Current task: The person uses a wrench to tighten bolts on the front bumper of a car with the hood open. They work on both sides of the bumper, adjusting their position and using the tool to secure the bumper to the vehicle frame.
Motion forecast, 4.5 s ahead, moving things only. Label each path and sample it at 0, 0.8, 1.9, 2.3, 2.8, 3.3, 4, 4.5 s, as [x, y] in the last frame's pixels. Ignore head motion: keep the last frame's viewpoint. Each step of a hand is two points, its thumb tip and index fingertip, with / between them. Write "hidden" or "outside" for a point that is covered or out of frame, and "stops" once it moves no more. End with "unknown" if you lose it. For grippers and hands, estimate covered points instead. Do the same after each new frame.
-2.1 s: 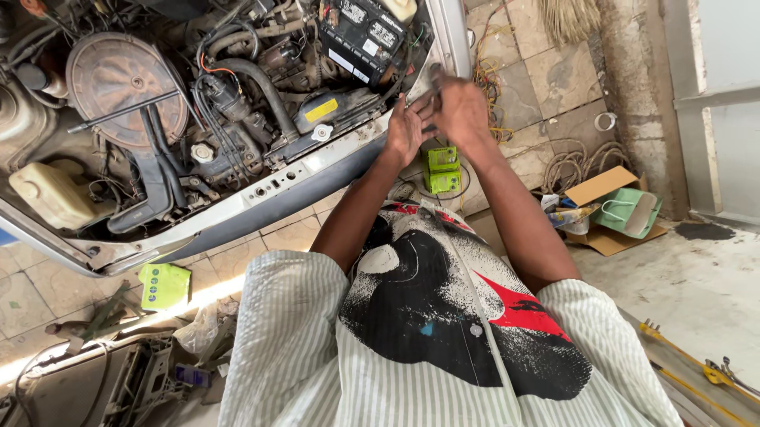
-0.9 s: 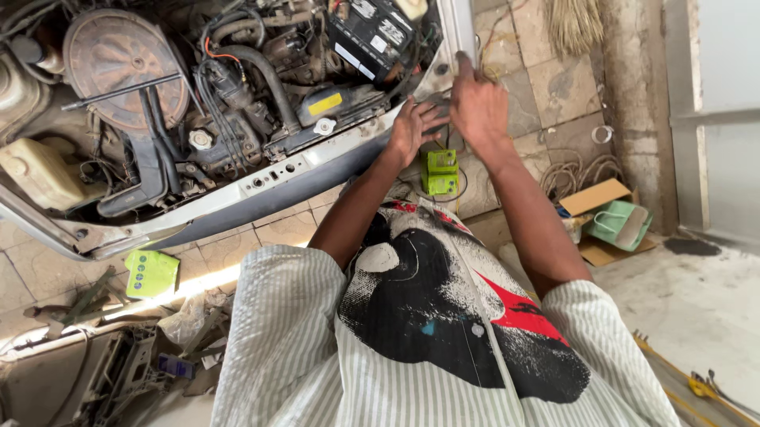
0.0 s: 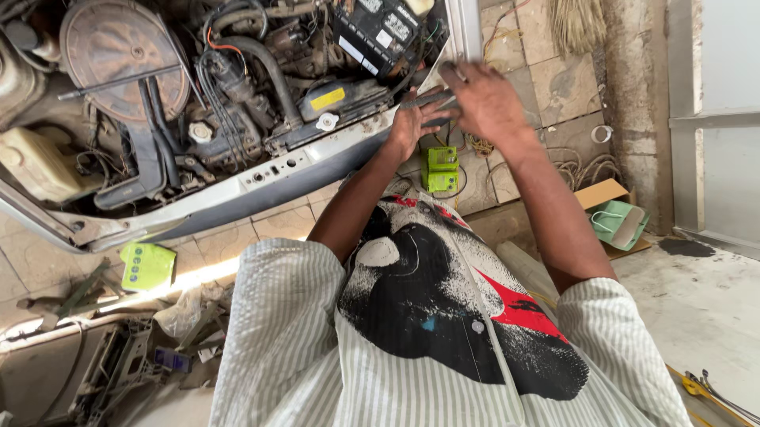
T-handle socket wrench: [442, 95] [428, 78] [396, 149] [295, 194] [244, 229] [210, 159] [177, 133] [137, 56]
left hand: [413, 81]/[446, 85] [425, 82]/[442, 84] [329, 159]/[326, 154] [270, 182]/[269, 175] [229, 216]/[242, 210] [201, 239]/[205, 232] [184, 327]/[190, 322] [174, 320]/[178, 313]
right hand: [451, 109]/[444, 69] [424, 83]/[439, 84] [403, 152]/[417, 158] [300, 201]/[306, 197] [253, 232]/[259, 220] [216, 175]/[231, 170] [182, 145]/[182, 142] [136, 36]/[142, 42]

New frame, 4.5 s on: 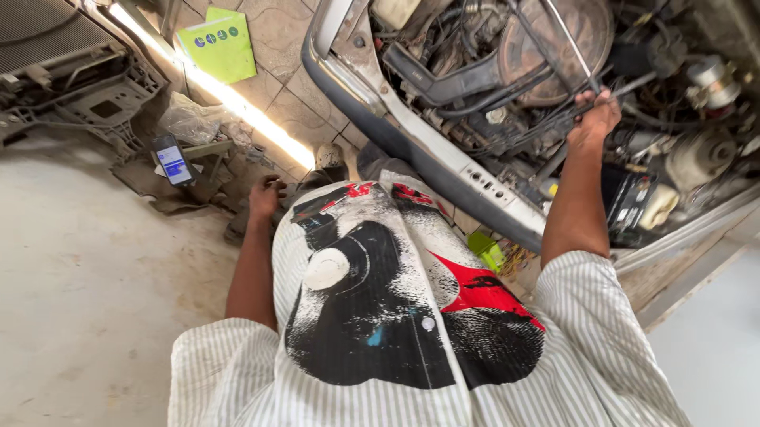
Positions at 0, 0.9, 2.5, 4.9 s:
T-handle socket wrench: [584, 69] [554, 57] hidden hidden
left hand: [280, 173]/[281, 168] [273, 167]/[270, 164] [376, 187]/[378, 178] unknown
right hand: [615, 75]/[601, 73] [576, 72]/[593, 77] [459, 289]/[461, 284] [597, 258]/[594, 249]

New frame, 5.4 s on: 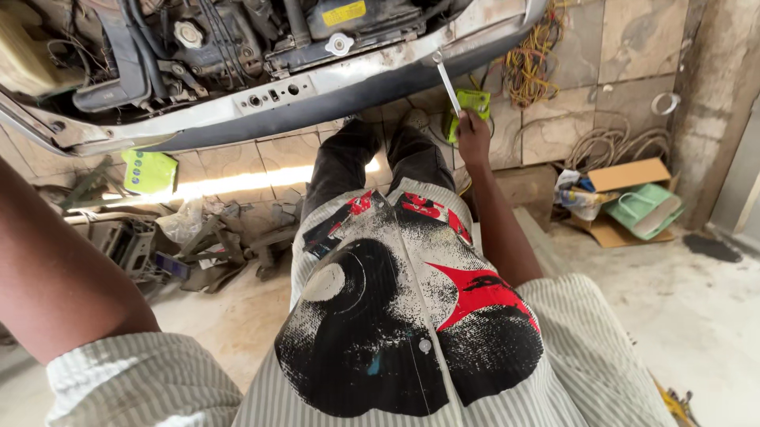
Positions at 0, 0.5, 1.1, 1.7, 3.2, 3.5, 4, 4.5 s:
silver double-ended ring wrench: [451, 95] [456, 81] [448, 73] [452, 72] [420, 122] [420, 114] [437, 81] [431, 84]
right hand: [460, 106]/[452, 110] [459, 87]/[458, 95] [442, 76]/[438, 82] [440, 77]/[437, 81] [428, 124]/[424, 107] [421, 99]/[417, 95] [452, 43]/[439, 50] [446, 60]/[431, 65]

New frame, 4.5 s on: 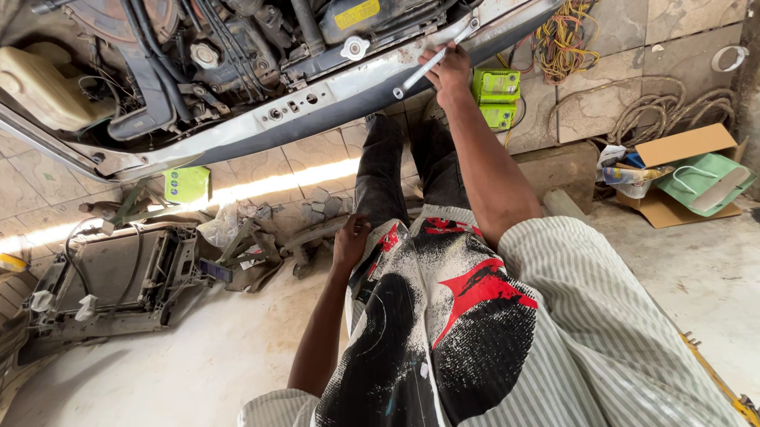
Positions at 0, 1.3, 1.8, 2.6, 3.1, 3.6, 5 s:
silver double-ended ring wrench: [436, 59] [430, 75] [438, 84] [465, 127] [433, 112] [464, 130] [412, 201]
left hand: [368, 223]/[364, 214] [371, 228]/[367, 220] [375, 234]/[370, 225] [379, 238]/[375, 229] [377, 245]/[372, 236] [378, 249]/[374, 241] [307, 276]/[306, 270]
right hand: [450, 32]/[435, 39] [442, 53]/[431, 57] [456, 58]/[443, 62] [467, 98]/[460, 101] [445, 86]/[432, 96] [456, 111]/[456, 114] [408, 177]/[402, 187]

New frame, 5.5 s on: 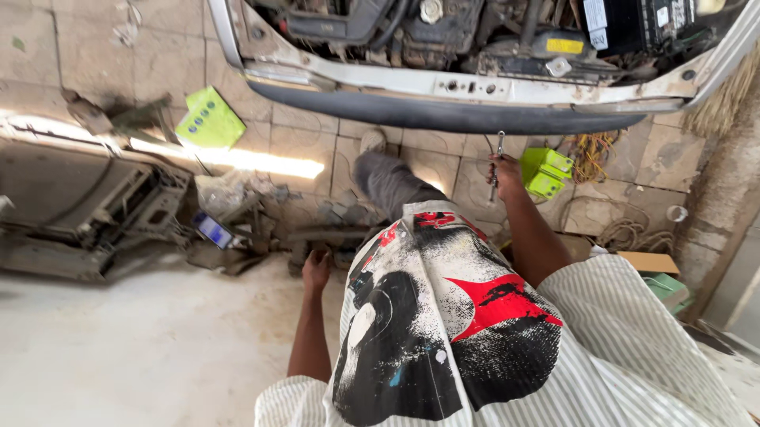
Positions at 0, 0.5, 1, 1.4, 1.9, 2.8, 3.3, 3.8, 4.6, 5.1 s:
silver double-ended ring wrench: [495, 167] [456, 117] [514, 111] [541, 61] [511, 44] [512, 58] [502, 64] [525, 72] [503, 38] [522, 63]
left hand: [331, 243]/[328, 242] [333, 287]/[342, 222] [378, 424]/[446, 407] [572, 370]/[627, 337] [598, 352]/[633, 313] [609, 367]/[650, 302] [623, 342]/[679, 295] [640, 316]/[666, 264] [621, 337]/[649, 281] [634, 325]/[658, 264]
right hand: [488, 141]/[484, 147] [447, 99]/[443, 104] [503, 106]/[511, 102] [530, 52]/[534, 54] [500, 46]/[503, 49] [524, 50]/[524, 50] [513, 63]/[518, 65] [530, 74]/[529, 70] [493, 50]/[497, 51] [524, 66]/[524, 67]

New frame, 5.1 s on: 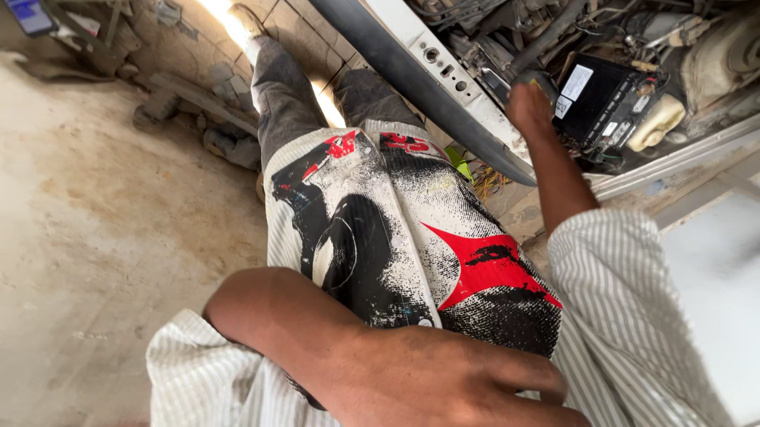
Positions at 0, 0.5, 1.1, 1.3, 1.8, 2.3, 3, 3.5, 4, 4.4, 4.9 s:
silver double-ended ring wrench: [511, 91] [491, 67] [496, 65] [492, 69] [504, 98] [506, 85] [461, 101] [467, 102] [466, 108] [469, 109] [511, 57]
left hand: outside outside outside outside outside/[534, 421] outside [510, 426]/[557, 386] [410, 151]/[420, 144] [348, 133]/[354, 104] [355, 136]/[362, 112] [374, 148]/[390, 118]
right hand: [510, 97]/[509, 96] [490, 57]/[492, 57] [501, 59]/[504, 64] [486, 58]/[488, 57] [502, 96]/[500, 96] [499, 84]/[497, 89] [465, 81]/[471, 85] [473, 88]/[480, 87] [465, 97]/[482, 90] [470, 92]/[477, 86] [506, 40]/[507, 46]

